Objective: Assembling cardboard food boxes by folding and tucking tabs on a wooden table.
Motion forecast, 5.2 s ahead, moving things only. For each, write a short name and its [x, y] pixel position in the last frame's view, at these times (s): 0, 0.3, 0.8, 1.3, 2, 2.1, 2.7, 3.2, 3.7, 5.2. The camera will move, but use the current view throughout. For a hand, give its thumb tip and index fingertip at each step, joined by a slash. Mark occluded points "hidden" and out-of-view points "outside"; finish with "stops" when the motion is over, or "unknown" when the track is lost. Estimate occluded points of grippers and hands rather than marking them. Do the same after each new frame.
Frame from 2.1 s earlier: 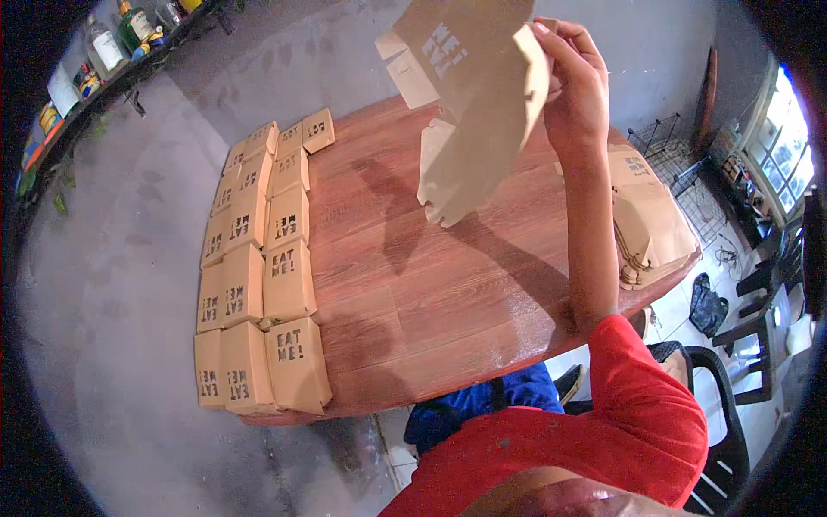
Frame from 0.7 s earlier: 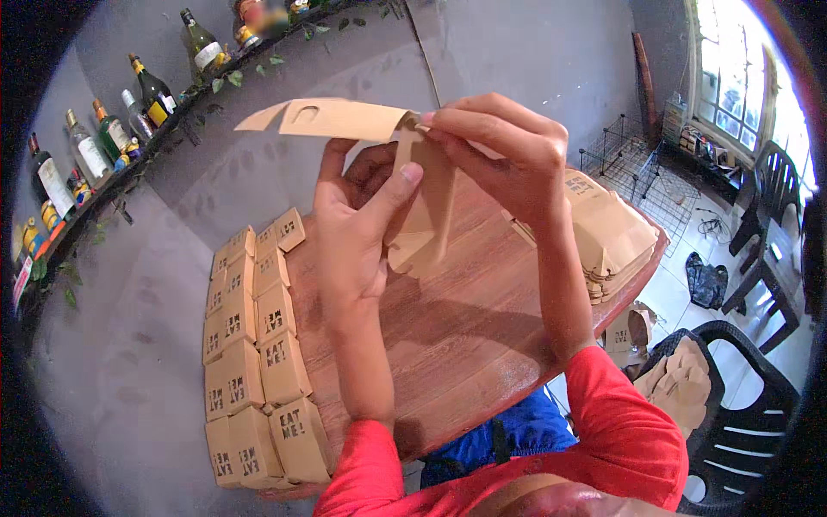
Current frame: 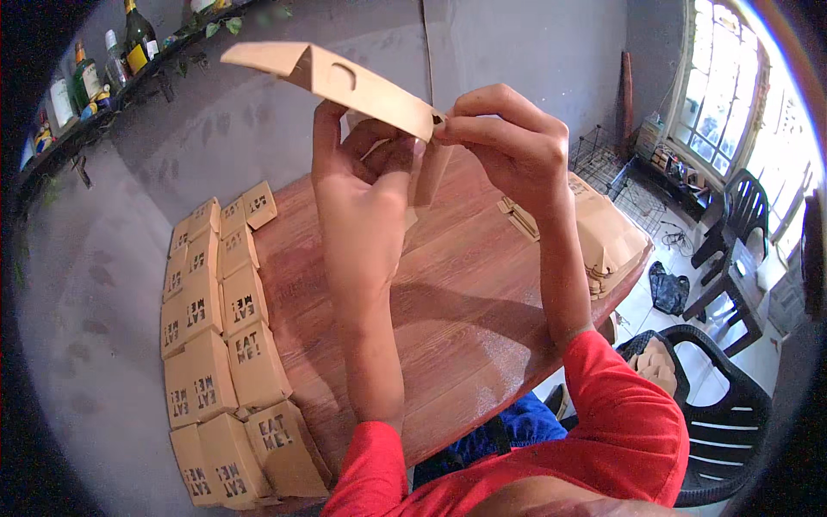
brown cardboard food box: [394, 119] [397, 116] [425, 124] [428, 130] [419, 119] [409, 119] [425, 107] [414, 106] [422, 82] [418, 84]
left hand: [410, 139]/[357, 90] [420, 138]/[358, 88] [440, 142]/[372, 85] [429, 131]/[356, 79] [324, 124]/[318, 57] [298, 132]/[308, 50] [418, 123]/[408, 89] [405, 142]/[410, 114] [447, 134]/[450, 104] [455, 135]/[444, 107]
right hand: [454, 134]/[444, 126] [457, 130]/[447, 129] [456, 146]/[476, 134] [450, 128]/[472, 119] [419, 250]/[392, 159] [415, 246]/[383, 165] [427, 177]/[433, 151] [434, 169]/[440, 146] [455, 145]/[485, 136] [482, 134]/[492, 128]

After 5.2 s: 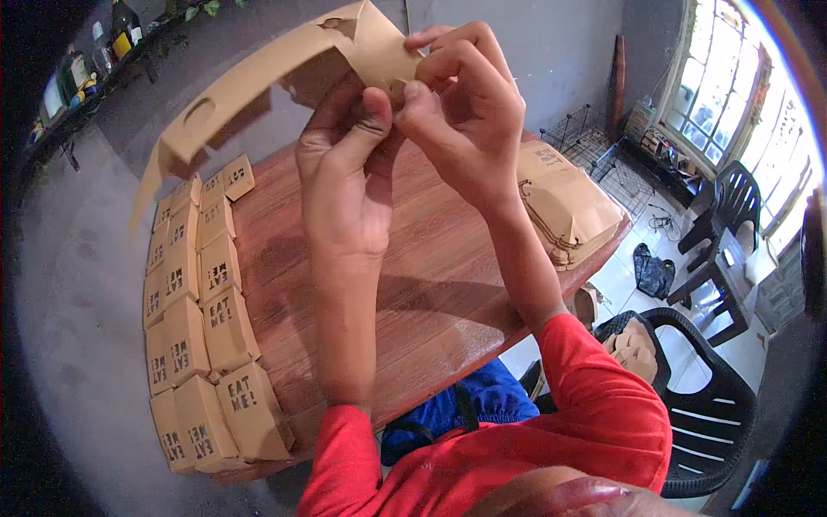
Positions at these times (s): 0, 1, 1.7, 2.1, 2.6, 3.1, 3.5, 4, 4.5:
brown cardboard food box: [342, 52] [353, 46] [345, 55] [329, 82] [360, 140] [352, 95] [370, 141] [386, 136] [378, 166]
left hand: [377, 96]/[372, 71] [378, 96]/[377, 53] [392, 102]/[370, 53] [292, 89]/[286, 67] [348, 96]/[352, 38] [381, 101]/[371, 84] [341, 87]/[375, 80] [372, 106]/[352, 87] [360, 112]/[345, 87]
right hand: [408, 94]/[413, 86] [408, 99]/[417, 81] [404, 102]/[383, 93] [358, 156]/[340, 71] [422, 71]/[428, 18] [365, 107]/[368, 69] [361, 106]/[344, 90] [396, 73]/[388, 62] [398, 95]/[383, 87]

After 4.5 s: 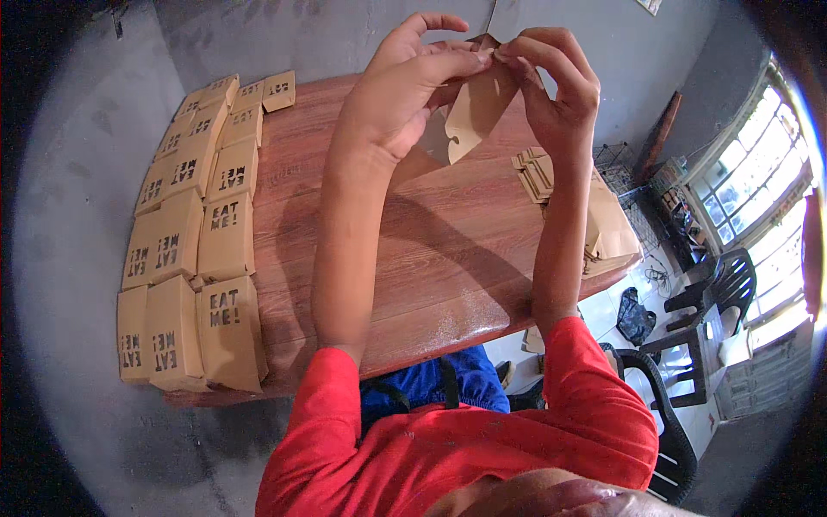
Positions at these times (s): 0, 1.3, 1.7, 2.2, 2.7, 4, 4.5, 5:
brown cardboard food box: [472, 110] [455, 111] [465, 123] [438, 96] [414, 65] [434, 88] [468, 52] [467, 49]
left hand: [480, 54]/[466, 28] [452, 46]/[428, 21] [472, 55]/[431, 28] [427, 35]/[388, 14] [388, 31]/[375, 15] [455, 64]/[438, 35] [480, 83]/[449, 7] [526, 107]/[504, 34]
right hand: [514, 56]/[509, 43] [489, 53]/[506, 56] [496, 56]/[511, 64] [458, 85]/[448, 56] [443, 83]/[430, 72] [479, 63]/[492, 55] [499, 83]/[519, 27] [490, 85]/[485, 20]

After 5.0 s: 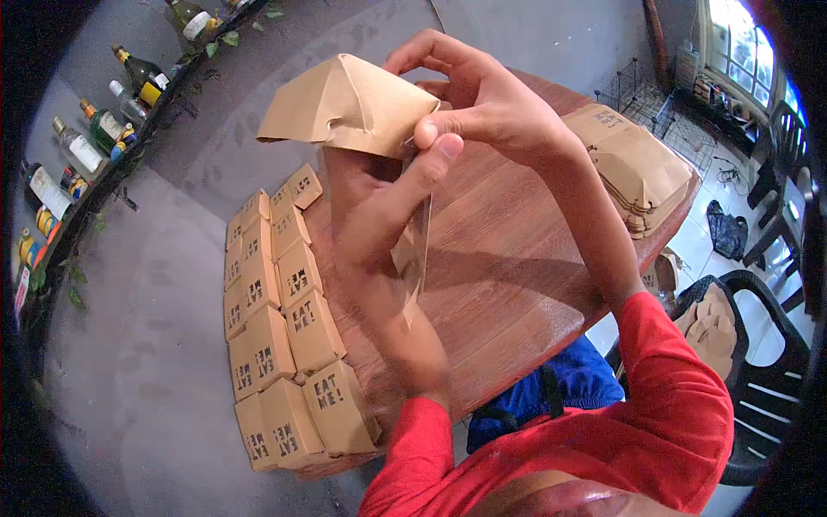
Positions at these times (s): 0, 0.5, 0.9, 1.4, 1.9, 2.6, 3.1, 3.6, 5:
brown cardboard food box: [375, 123] [341, 206] [345, 181] [424, 112] [400, 142] [390, 96] [359, 109] [395, 109] [448, 148]
left hand: [454, 142]/[398, 82] [263, 133]/[317, 105] [306, 161]/[325, 122] [298, 170]/[333, 123] [273, 126]/[280, 97] [276, 136]/[228, 121] [292, 116]/[303, 110] [310, 108]/[316, 109] [377, 101]/[384, 89]
right hand: [410, 145]/[381, 73] [378, 197]/[339, 112] [418, 65]/[390, 97] [486, 5]/outside [465, 59]/[425, 47] [479, 79]/[453, 77] [445, 90]/[445, 84] [490, 36]/[485, 18] [428, 77]/[425, 59]

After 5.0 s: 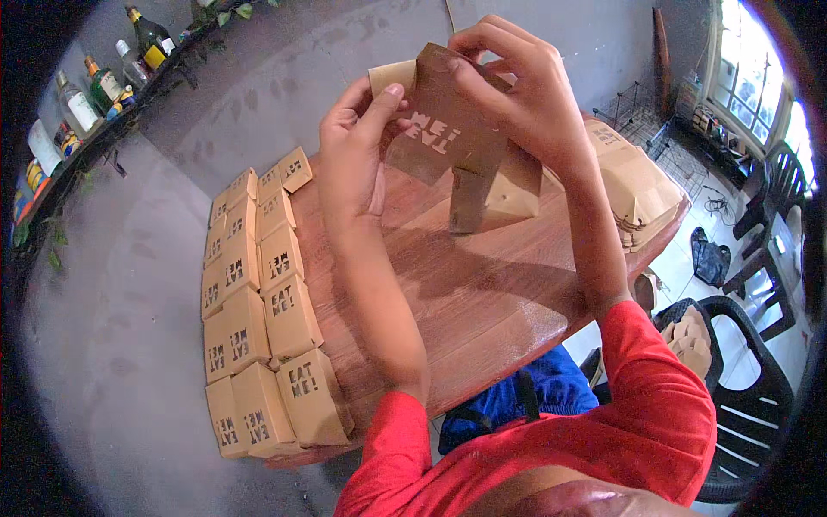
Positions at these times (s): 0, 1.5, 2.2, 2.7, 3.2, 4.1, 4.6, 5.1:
brown cardboard food box: [459, 142] [462, 135] [445, 140] [441, 143] [439, 143] [431, 143] [449, 151] [468, 152]
left hand: [395, 86]/[402, 77] [370, 76]/[353, 73] [408, 77]/[328, 53] [412, 73]/[309, 49] [412, 76]/[304, 40] [380, 84]/[322, 59] [414, 96]/[400, 67] [454, 90]/[451, 65]
right hand: [451, 70]/[450, 52] [445, 99]/[450, 78] [432, 72]/[433, 65] [432, 75]/[439, 72] [432, 80]/[443, 73] [415, 99]/[424, 66] [412, 103]/[445, 77] [463, 90]/[464, 52]

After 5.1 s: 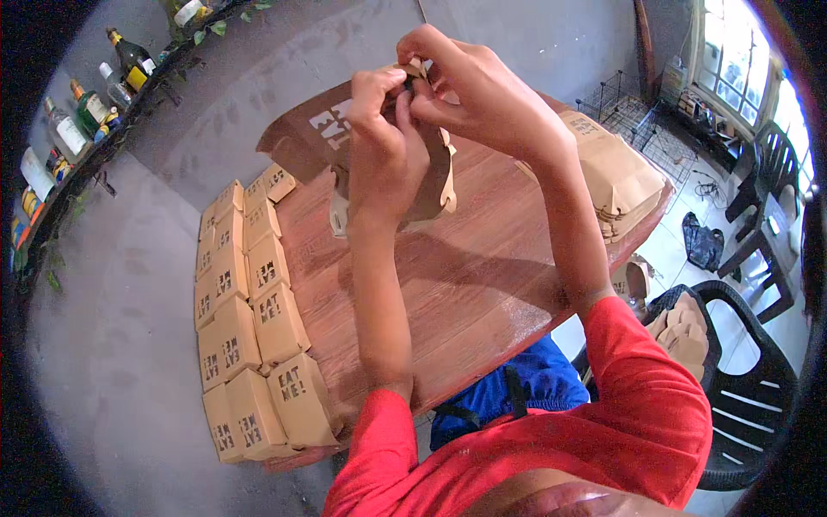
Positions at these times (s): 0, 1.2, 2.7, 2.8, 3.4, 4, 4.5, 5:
brown cardboard food box: [420, 155] [329, 140] [293, 188] [294, 179] [318, 127] [315, 128] [318, 136] [323, 138]
left hand: [404, 96]/[393, 73] [259, 119]/[257, 104] [233, 140]/[196, 135] [238, 136]/[196, 131] [244, 140]/[192, 126] [250, 150]/[171, 131] [252, 157]/[166, 134] [257, 169]/[177, 131]
right hand: [412, 94]/[410, 57] [418, 46]/[421, 37] [259, 135]/[259, 123] [261, 131]/[259, 120] [264, 137]/[257, 119] [269, 145]/[268, 126] [273, 161]/[265, 142] [287, 156]/[274, 148]

